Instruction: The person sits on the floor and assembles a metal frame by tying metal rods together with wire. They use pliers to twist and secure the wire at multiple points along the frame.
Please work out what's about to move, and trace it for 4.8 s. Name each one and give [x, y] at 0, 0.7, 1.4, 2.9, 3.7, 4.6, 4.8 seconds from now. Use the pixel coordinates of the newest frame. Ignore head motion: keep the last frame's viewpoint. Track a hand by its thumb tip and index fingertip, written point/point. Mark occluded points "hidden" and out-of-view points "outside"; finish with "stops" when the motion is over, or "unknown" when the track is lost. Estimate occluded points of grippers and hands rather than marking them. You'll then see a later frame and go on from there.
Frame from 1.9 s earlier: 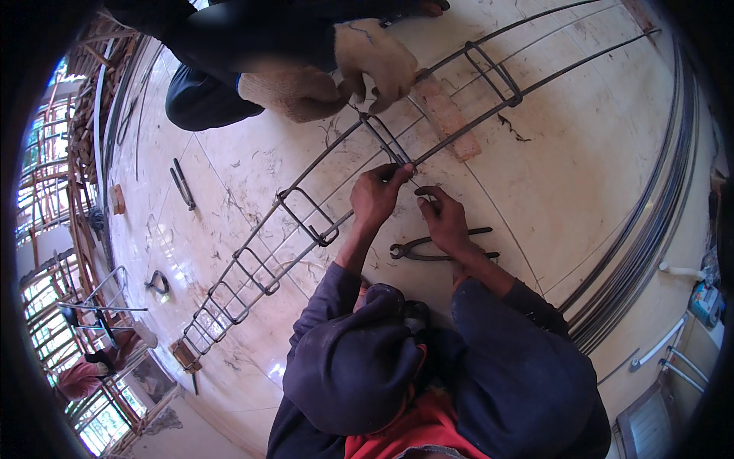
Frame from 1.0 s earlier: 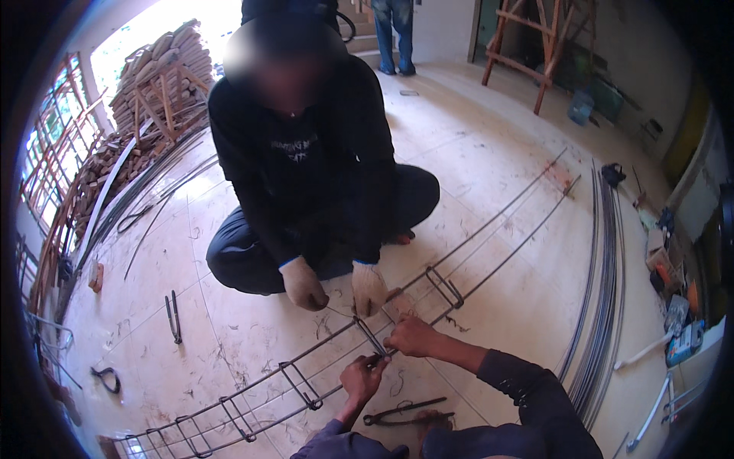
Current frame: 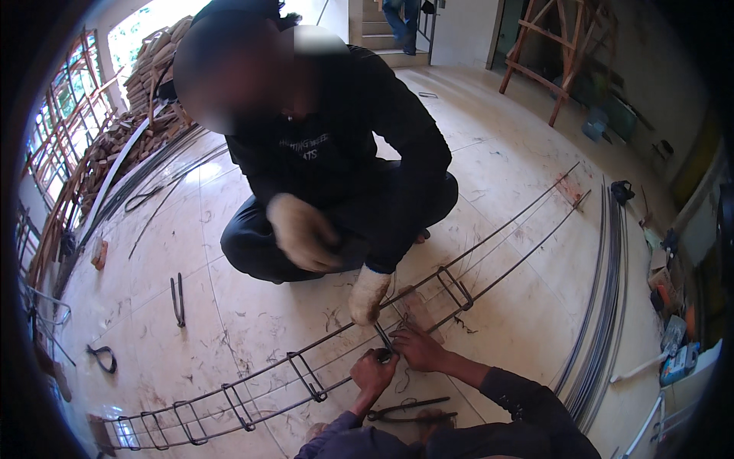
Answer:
right hand: [404, 356]/[395, 348] [413, 378]/[407, 360] [401, 362]/[401, 353] [402, 373]/[405, 368] [400, 356]/[403, 358] [405, 369]/[399, 359] [400, 370]/[397, 363]

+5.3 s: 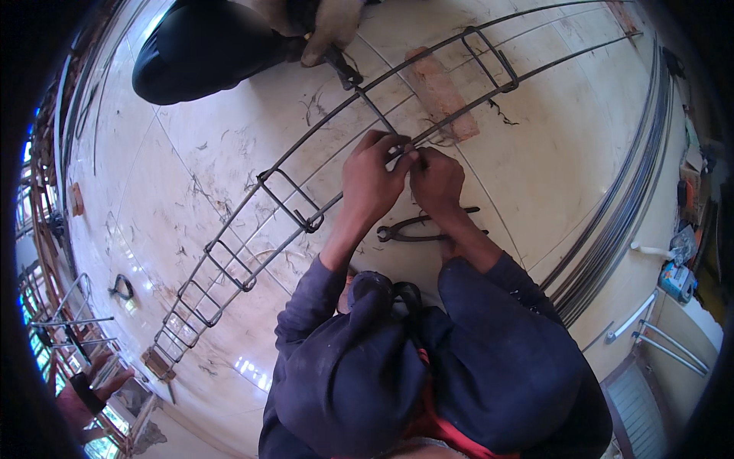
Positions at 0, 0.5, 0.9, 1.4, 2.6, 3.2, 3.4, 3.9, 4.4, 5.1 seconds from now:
black metal pliers: [420, 229] [420, 229] [420, 229] [426, 224] [434, 189] [429, 193] [424, 192] [420, 196] [432, 191] [412, 203]
thin tie wire: [409, 149] [405, 164] [406, 156] [406, 156] [403, 156] [395, 161] [392, 160] [393, 160] [416, 152] [392, 157]
left hand: [410, 153]/[403, 146] [399, 181]/[406, 177] [439, 176]/[439, 148] [439, 178]/[441, 169] [434, 187]/[421, 159] [436, 186]/[420, 154] [440, 187]/[422, 154] [444, 188]/[424, 156] [444, 187]/[424, 163] [445, 147]/[458, 159]
right hand: [410, 153]/[415, 162] [425, 155]/[418, 171] [467, 231]/[469, 213] [471, 238]/[458, 207] [481, 208]/[476, 189] [500, 203]/[495, 184] [501, 204]/[495, 184] [489, 211]/[485, 180] [472, 213]/[469, 201] [472, 222]/[456, 227]

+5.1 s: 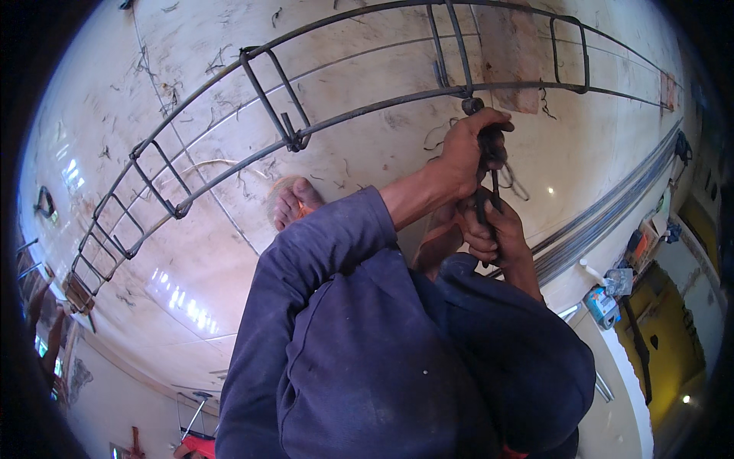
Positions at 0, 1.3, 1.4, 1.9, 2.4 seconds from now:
black metal pliers: [486, 170] [504, 176] [500, 175] [500, 166] [501, 172]
left hand: [499, 109]/[504, 127] [516, 116]/[510, 126] [511, 117]/[505, 126] [505, 116]/[504, 128] [515, 113]/[518, 122]
right hand: [492, 199]/[468, 196] [515, 222]/[501, 213] [491, 230]/[508, 204] [508, 217]/[516, 192] [524, 207]/[485, 212]

